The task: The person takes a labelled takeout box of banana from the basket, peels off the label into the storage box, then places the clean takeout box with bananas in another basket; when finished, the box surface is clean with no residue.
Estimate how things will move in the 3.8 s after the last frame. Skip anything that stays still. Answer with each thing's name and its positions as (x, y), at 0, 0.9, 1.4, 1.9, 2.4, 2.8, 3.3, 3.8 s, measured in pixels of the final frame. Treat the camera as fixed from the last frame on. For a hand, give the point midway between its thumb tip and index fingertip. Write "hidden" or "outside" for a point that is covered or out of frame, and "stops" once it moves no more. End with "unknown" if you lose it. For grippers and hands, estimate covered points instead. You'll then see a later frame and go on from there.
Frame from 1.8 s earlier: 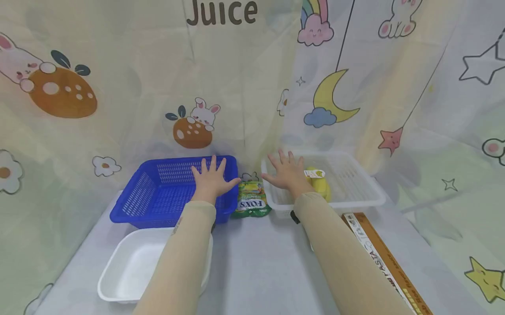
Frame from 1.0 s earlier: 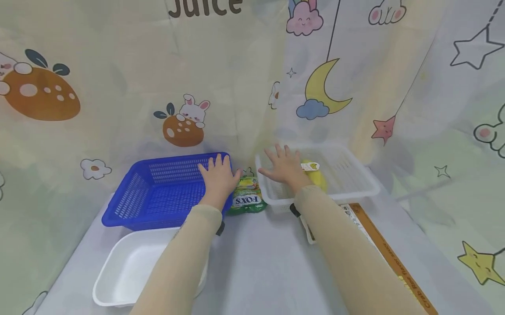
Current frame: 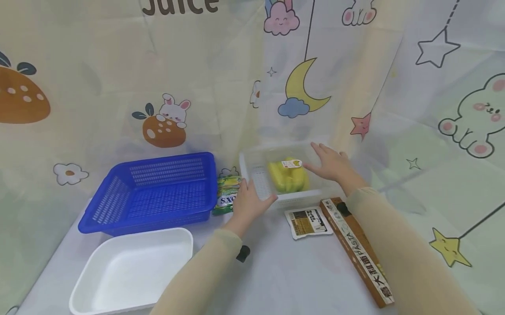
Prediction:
clear plastic box of bananas: (288, 175) (288, 175) (280, 174) (283, 172) (287, 162) (284, 159) (260, 185) (256, 194)
white banana label sticker: (292, 164) (292, 164) (290, 164) (290, 161) (295, 149) (292, 145) (268, 170) (262, 180)
left hand: (264, 187) (260, 189) (260, 189) (260, 189) (260, 188) (253, 169) (230, 154) (229, 168)
right hand: (309, 153) (307, 174) (306, 175) (307, 172) (312, 161) (312, 159) (296, 183) (292, 193)

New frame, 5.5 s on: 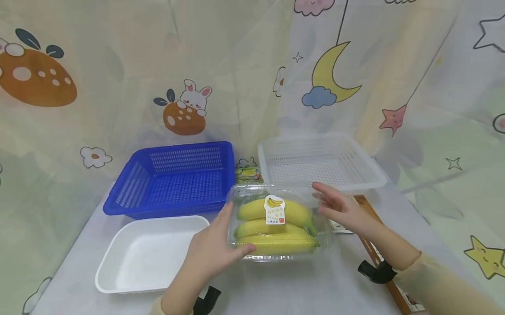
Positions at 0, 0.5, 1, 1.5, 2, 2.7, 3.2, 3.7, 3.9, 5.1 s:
clear plastic box of bananas: (277, 223) (272, 236) stops
white banana label sticker: (275, 210) (271, 224) (270, 228) stops
left hand: (245, 223) (243, 237) (245, 243) (246, 243) (247, 241) (257, 235) stops
right hand: (317, 197) (307, 211) (305, 215) (304, 215) (303, 215) (302, 215) (290, 218) (276, 226) (276, 227) (273, 224)

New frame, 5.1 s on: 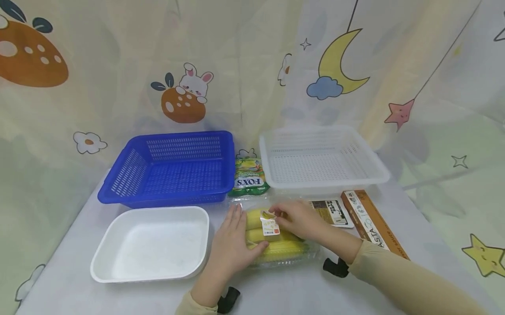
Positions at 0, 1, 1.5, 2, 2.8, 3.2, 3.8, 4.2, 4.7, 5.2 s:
white banana label sticker: (270, 224) (271, 215) (277, 210) (278, 208) (273, 214) (272, 217) (268, 217) (227, 213) (163, 214) (147, 225)
right hand: (274, 218) (278, 210) (284, 204) (285, 203) (280, 208) (279, 210) (274, 209) (233, 204) (171, 205) (150, 217)

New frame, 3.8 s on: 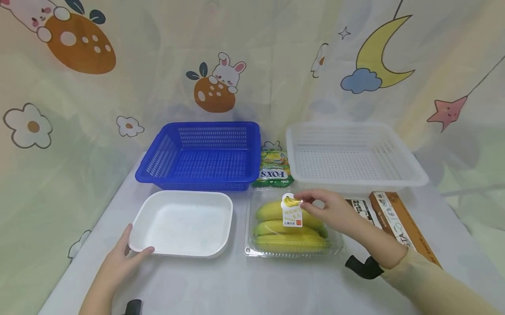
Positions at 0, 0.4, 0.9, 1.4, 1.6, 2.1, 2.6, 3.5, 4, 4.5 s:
white banana label sticker: (292, 210) (253, 202) (192, 198) (177, 207) (178, 211) (189, 226) (198, 226) stops
right hand: (299, 203) (259, 195) (201, 190) (181, 200) (179, 206) (187, 218) (196, 220) (194, 219) (165, 206) (207, 194)

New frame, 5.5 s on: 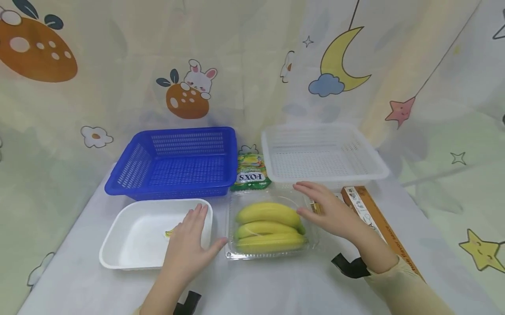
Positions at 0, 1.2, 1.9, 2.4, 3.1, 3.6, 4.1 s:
clear plastic box of bananas: (270, 226) (269, 224) (269, 224) (269, 224) (270, 231) (243, 194) (207, 155)
left hand: (215, 224) (244, 230) (243, 230) unknown
right hand: (296, 199) (302, 226) (301, 228) (301, 229) (306, 232) (280, 196) (237, 155)

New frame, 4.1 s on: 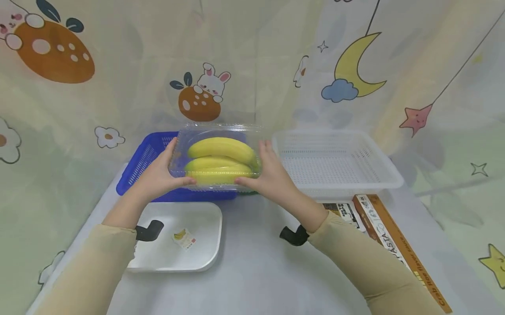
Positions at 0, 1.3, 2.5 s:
clear plastic box of bananas: (220, 158) (199, 163) (197, 168)
left hand: (187, 157) (171, 164) (173, 170)
right hand: (250, 159) (216, 162) (217, 168)

